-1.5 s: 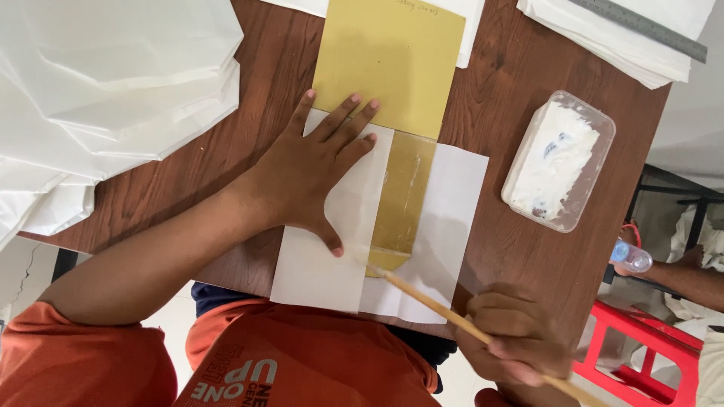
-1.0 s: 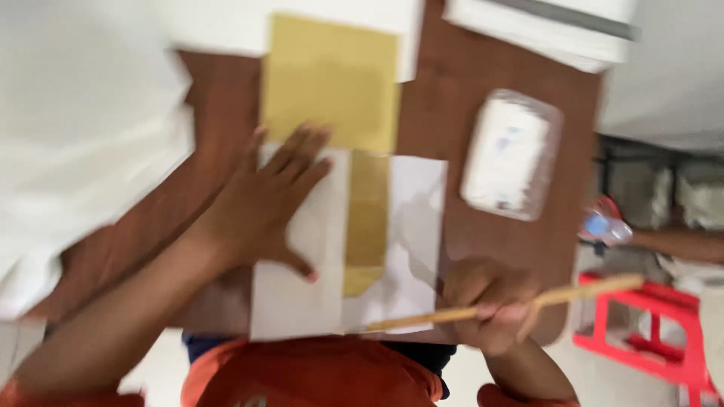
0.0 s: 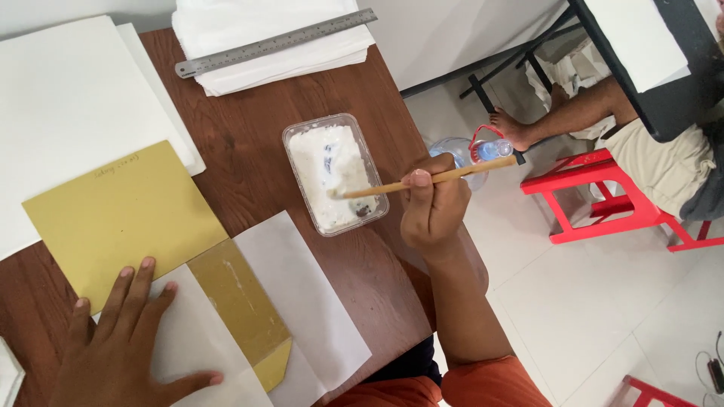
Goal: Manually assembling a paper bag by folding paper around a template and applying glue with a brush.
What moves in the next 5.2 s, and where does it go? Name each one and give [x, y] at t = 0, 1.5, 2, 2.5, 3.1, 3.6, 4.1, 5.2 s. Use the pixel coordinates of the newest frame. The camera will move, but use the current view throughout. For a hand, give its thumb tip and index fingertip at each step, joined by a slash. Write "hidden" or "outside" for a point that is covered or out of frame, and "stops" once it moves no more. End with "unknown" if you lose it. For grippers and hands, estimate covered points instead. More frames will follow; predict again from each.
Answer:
wooden glue brush: [424, 180] [334, 396] [333, 381] [318, 390] [307, 327] [380, 147] [364, 153] [361, 155]
white paper bag sheet: [232, 333] [245, 338] [244, 336] [245, 333] [245, 335] [233, 350] [242, 350] [217, 371]
left hand: [218, 381]/[167, 283] [244, 386]/[176, 281] [244, 385]/[175, 281] [245, 383]/[177, 279] [245, 383]/[177, 281] [226, 360]/[173, 287] [205, 344]/[173, 288] [210, 348]/[177, 287]
right hand: [424, 170]/[411, 182] [357, 392]/[357, 382] [364, 372]/[360, 362] [329, 385]/[337, 380] [317, 304]/[324, 317] [424, 124]/[413, 133] [395, 131]/[398, 154] [266, 349]/[256, 298]

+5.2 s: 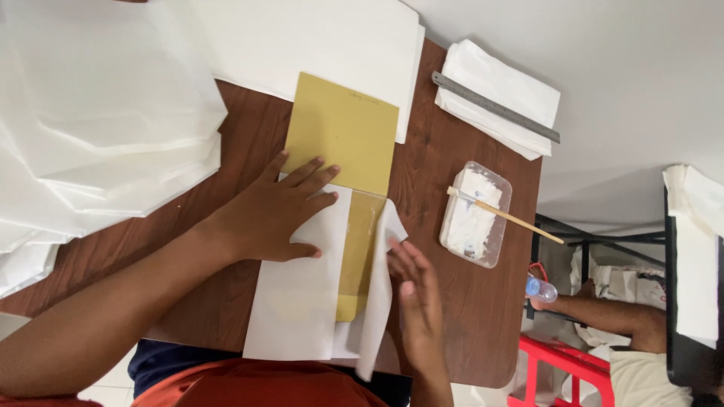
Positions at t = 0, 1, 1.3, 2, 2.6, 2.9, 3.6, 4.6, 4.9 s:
left hand: [318, 254]/[333, 197] [319, 255]/[333, 198] [319, 257]/[335, 202] [324, 253]/[341, 196] [326, 206]/[335, 191] [327, 203]/[337, 187] [343, 195]/[339, 182] [350, 234]/[352, 211] [299, 359]/[327, 307]
right hand: [405, 284]/[405, 247] [348, 264]/[360, 222] [349, 260]/[361, 219] [344, 253]/[359, 215] [338, 326]/[347, 271] [319, 390]/[328, 311] [340, 272]/[346, 218] [387, 358]/[382, 310] [412, 306]/[404, 285]

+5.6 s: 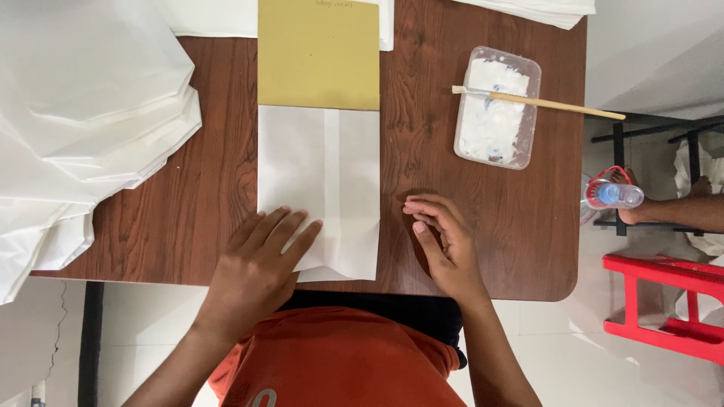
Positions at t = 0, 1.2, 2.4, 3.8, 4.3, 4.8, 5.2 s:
left hand: [271, 254]/[316, 227] [309, 195]/[309, 197] [303, 187]/[319, 174] [296, 199]/[297, 195] [286, 197]/[293, 192] [285, 189]/[290, 195] [277, 199]/[287, 206]
right hand: [416, 223]/[407, 208] [342, 202]/[342, 202] [335, 178]/[338, 176] [341, 210]/[342, 188] [332, 196]/[338, 193] [337, 200]/[339, 200] [323, 204]/[331, 217]

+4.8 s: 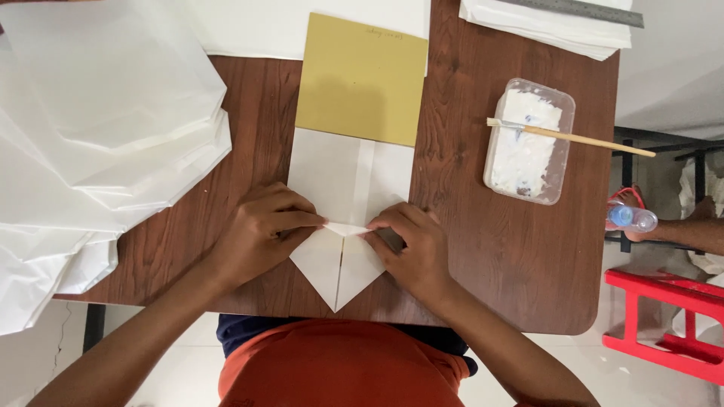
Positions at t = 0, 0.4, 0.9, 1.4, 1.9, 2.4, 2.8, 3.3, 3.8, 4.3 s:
wooden glue brush: [570, 137] [570, 137] [570, 137] [570, 137] [570, 137] [570, 137] [570, 137] [570, 137] [570, 137] [683, 206]
yellow cardboard template: [360, 88] [367, 94] stops
left hand: [317, 218]/[323, 225] [309, 227]/[319, 236] [310, 231]/[317, 238] [314, 263]/[326, 250] [308, 273]/[331, 251] [312, 302]/[331, 258] [322, 259]/[326, 232] [363, 205]/[352, 205] [364, 200]/[347, 201] [361, 195]/[345, 201]
right hand: [367, 227]/[370, 228] [356, 235]/[365, 250] [351, 242]/[356, 252] [345, 254]/[356, 255] [370, 234]/[378, 215] [353, 309]/[339, 261] [367, 295]/[364, 256] [418, 244]/[412, 222] [635, 152]/[585, 154] [703, 213]/[665, 200]

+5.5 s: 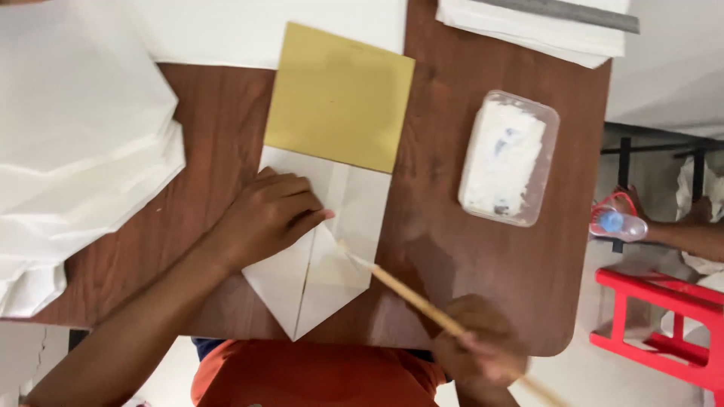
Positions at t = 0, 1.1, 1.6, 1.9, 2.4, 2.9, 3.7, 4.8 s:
wooden glue brush: [455, 329] [383, 338] [378, 343] [377, 343] [422, 334] [414, 330] [489, 303] [538, 190]
left hand: [331, 211]/[312, 215] [333, 214]/[318, 221] [333, 214]/[315, 221] [332, 214]/[315, 222] [334, 211]/[312, 216] [333, 211]/[311, 220] [331, 213]/[311, 221] [285, 248]/[283, 247]
right hand: [489, 328]/[484, 332] [393, 363]/[389, 340] [403, 379]/[385, 348] [391, 373]/[378, 344] [448, 363]/[424, 338] [434, 360]/[420, 335] [512, 317]/[482, 297] [539, 244]/[532, 250]

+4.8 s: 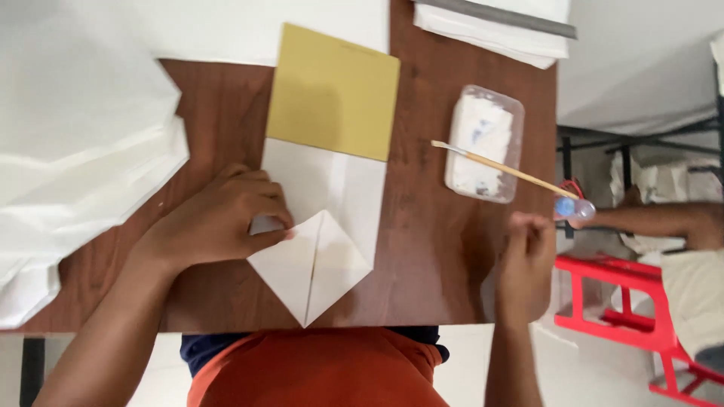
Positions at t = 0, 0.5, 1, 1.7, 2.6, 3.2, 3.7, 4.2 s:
wooden glue brush: [506, 170] [506, 170] [506, 170] [506, 170] [506, 170] [592, 226] [597, 248] [436, 294]
white paper bag sheet: [317, 226] [319, 227] [319, 227] [323, 229] [322, 233] [315, 174] [320, 160] [310, 167]
yellow cardboard template: [331, 101] [331, 101] [331, 101] [331, 101] [331, 101] [284, 21] [302, 40] [293, 57]
left hand: [290, 236]/[287, 236] [282, 242]/[291, 245] [299, 247]/[291, 249] [309, 264]/[296, 244] [332, 225]/[288, 158] [310, 162]/[257, 101] [317, 196]/[304, 131] [316, 193]/[299, 128]
right hand: [515, 216]/[509, 223] [354, 245]/[344, 240] [355, 251]/[343, 261] [341, 246]/[379, 207] [552, 214]/[520, 204] [617, 238]/[589, 229] [631, 261]/[597, 255] [455, 305]/[430, 293]

